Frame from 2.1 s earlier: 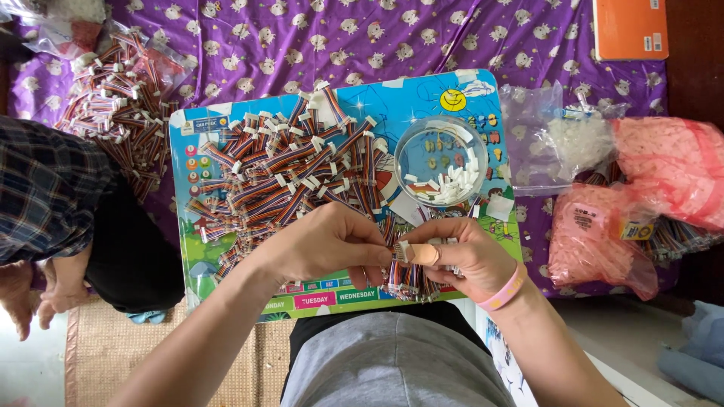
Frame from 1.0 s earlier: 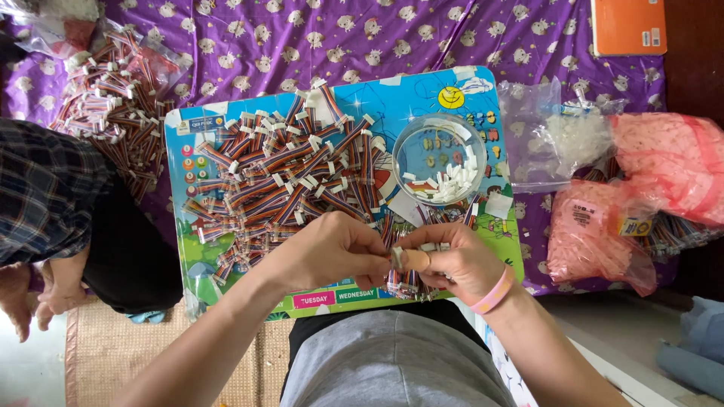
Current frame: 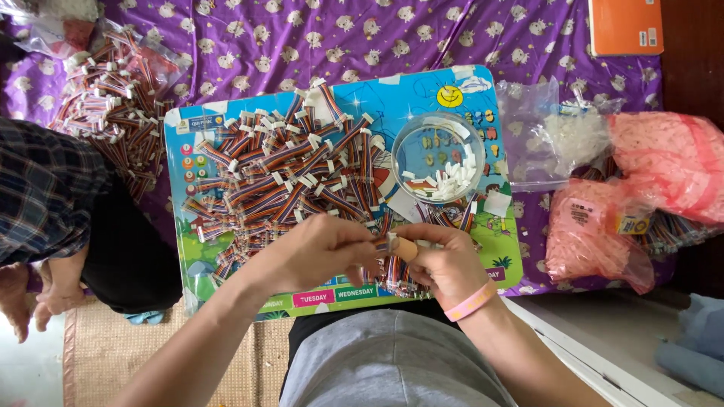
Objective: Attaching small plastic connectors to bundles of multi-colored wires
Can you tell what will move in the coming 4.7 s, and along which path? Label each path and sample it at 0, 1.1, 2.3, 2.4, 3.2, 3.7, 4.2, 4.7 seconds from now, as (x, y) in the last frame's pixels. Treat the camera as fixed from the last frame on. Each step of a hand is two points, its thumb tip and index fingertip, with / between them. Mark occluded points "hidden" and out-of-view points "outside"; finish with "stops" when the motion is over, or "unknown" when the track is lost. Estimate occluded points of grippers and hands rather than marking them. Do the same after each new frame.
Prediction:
multi-colored ribbon wire: (366, 245) (374, 226) (380, 225) (378, 224) (377, 223) (378, 220) hidden hidden
small white plastic connector: (391, 241) (403, 228) (406, 225) (404, 224) (402, 225) (403, 219) hidden hidden
left hand: (378, 250)/(386, 268) (389, 228)/(386, 216) (383, 239)/(380, 244) (379, 232)/(376, 239) (382, 233)/(381, 235) (382, 226)/(386, 230) (376, 248)/(368, 242) (397, 228)/(399, 237)
right hand: (395, 247)/(395, 237) (406, 233)/(402, 222) (406, 229)/(404, 218) (405, 229)/(404, 217) (403, 232)/(400, 221) (406, 224)/(401, 214) (436, 197)/(424, 200) (395, 249)/(387, 255)

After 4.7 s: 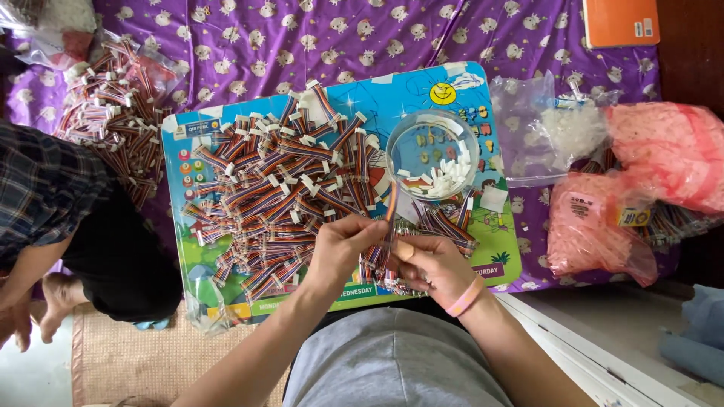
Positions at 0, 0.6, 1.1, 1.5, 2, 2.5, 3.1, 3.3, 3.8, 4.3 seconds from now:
multi-colored ribbon wire: (389, 220) (379, 219) (383, 237) (378, 266) (367, 262) (389, 248) (386, 250) (386, 251) (365, 260) (363, 260)
handful of white connectors: hidden hidden hidden (435, 258) (433, 261) (431, 263) (439, 262) (436, 265) (443, 265) (445, 269)
left hand: (390, 223)/(392, 232) (391, 217)/(398, 228) (393, 224)/(403, 232) (407, 252)/(395, 278) (389, 242)/(396, 256) (386, 229)/(392, 236) (379, 243)/(387, 247) (386, 249)/(393, 253) (385, 266)/(393, 269) (386, 268)/(388, 271)
right hand: (388, 244)/(381, 250) (388, 256)/(389, 263) (411, 229)/(402, 236) (385, 226)/(379, 230) (385, 219)/(381, 225) (400, 216)/(385, 216) (407, 237)/(393, 229) (406, 244)/(386, 233) (411, 248)/(398, 242) (408, 256)/(396, 245)

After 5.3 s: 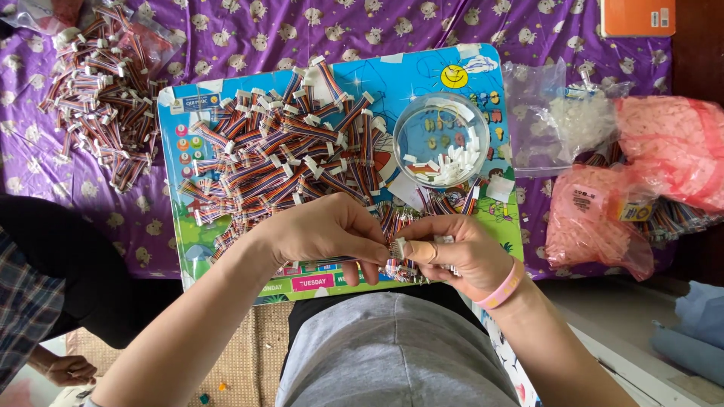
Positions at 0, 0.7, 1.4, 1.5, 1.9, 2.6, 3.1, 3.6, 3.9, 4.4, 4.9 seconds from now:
multi-colored ribbon wire: (366, 253) (366, 255) (366, 241) (369, 237) (367, 237) (317, 169) hidden hidden hidden hidden hidden
multi-colored ribbon wire: hidden hidden hidden hidden hidden hidden (400, 242) (383, 219) (396, 234) (388, 220) (402, 245)
small white plastic connector: (400, 248) (397, 251) (393, 240) (396, 233) (395, 235) (342, 166) hidden hidden hidden hidden hidden
handful of white connectors: (448, 256) (442, 244) hidden hidden hidden hidden hidden hidden hidden (429, 226) (426, 243)
left hand: (388, 260)/(397, 260) (386, 259)/(392, 260) (387, 240)/(389, 252) (389, 240)/(393, 252) (383, 237)/(388, 257) (342, 186)/(343, 169) (398, 228)/(384, 231) (383, 186)/(397, 191) (409, 222)/(416, 232) (381, 206)/(390, 211) (396, 245)/(404, 248)
right hand: (404, 251)/(395, 239) (401, 253)/(397, 242) (395, 243)/(395, 234) (400, 238)/(399, 229) (395, 238)/(396, 231) (425, 185)/(415, 192) (411, 233)/(409, 246) (391, 254)/(391, 259) (399, 210)/(395, 214) (417, 206)/(399, 191) (404, 208)/(395, 206)

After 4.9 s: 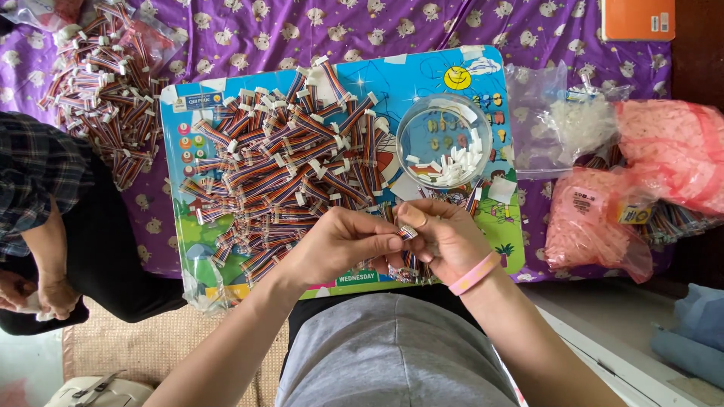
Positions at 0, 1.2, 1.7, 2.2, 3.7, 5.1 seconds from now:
multi-colored ribbon wire: (407, 245) (365, 247) (366, 246) (373, 238) (293, 147) (296, 144)
small white plastic connector: hidden (406, 235) (404, 234) (402, 233) hidden (297, 116)
handful of white connectors: (430, 244) (449, 253) (451, 244) (443, 231) (459, 227) hidden
left hand: (402, 245)/(409, 249) (389, 248)/(392, 254) (392, 250)/(392, 256) (394, 241)/(389, 253) (335, 181)/(326, 152) (405, 198)/(421, 201)
right hand: (408, 208)/(400, 206) (419, 239)/(407, 226) (413, 239)/(405, 228) (403, 238)/(404, 229) (445, 191)/(432, 197) (415, 258)/(415, 271)

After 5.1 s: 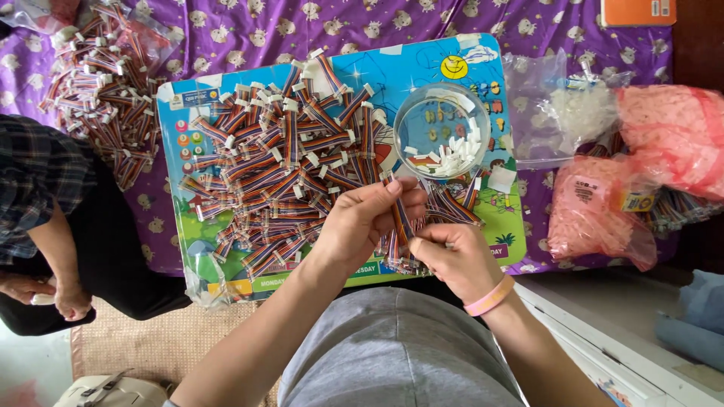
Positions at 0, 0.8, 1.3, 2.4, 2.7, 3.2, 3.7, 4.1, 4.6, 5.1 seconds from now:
multi-colored ribbon wire: (399, 214) (394, 247) (406, 227) (388, 245) (387, 248) (359, 257) (359, 254) (358, 249) (367, 244) (365, 238)
handful of white connectors: hidden hidden (444, 229) (443, 255) (446, 256) (453, 258) (454, 259) (448, 252) (437, 240) hidden
left hand: (400, 186)/(416, 189) (419, 228)/(424, 241) (396, 212)/(402, 219) (401, 250)/(409, 253) (400, 255)/(409, 258) (393, 256)/(396, 261) (390, 256)/(392, 260) (386, 250)/(388, 255) (385, 241)/(389, 250) (384, 229)/(390, 246)
right hand: (411, 246)/(412, 259) (410, 201)/(410, 206) (426, 198)/(396, 191) (415, 231)/(399, 212) (417, 228)/(403, 211) (422, 244)/(406, 227) (414, 249)/(400, 231) (404, 250)/(396, 232) (396, 245)/(396, 234) (401, 235)/(399, 226)

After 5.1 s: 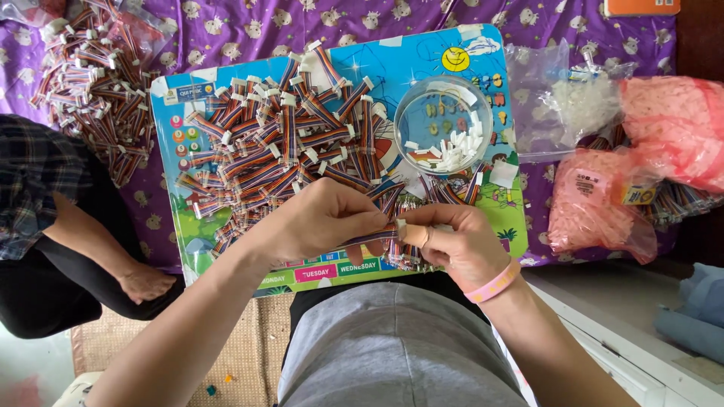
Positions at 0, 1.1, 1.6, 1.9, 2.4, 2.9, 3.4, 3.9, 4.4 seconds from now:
multi-colored ribbon wire: (366, 235) (365, 219) (363, 218) (315, 163) (282, 121) stops
multi-colored ribbon wire: hidden hidden hidden hidden hidden (432, 206) (452, 204) (439, 195) (414, 201)
small white plastic connector: (400, 230) (394, 219) (391, 218) (362, 182) (311, 122) stops
left hand: (387, 226)/(392, 244) (381, 214)/(382, 234) (380, 215)/(375, 223) (344, 181)/(339, 171) (386, 217)/(377, 222) (388, 198)/(385, 183) (410, 199)/(408, 199) (454, 215)/(459, 218) (427, 173)/(437, 183)
right hand: (402, 231)/(401, 222) (397, 225)/(394, 216) (390, 220)/(391, 210) (409, 198)/(403, 194) (413, 209)/(413, 226) (438, 228)/(434, 231) (459, 224)/(458, 234) (446, 232)/(443, 228) (442, 229)/(432, 229)

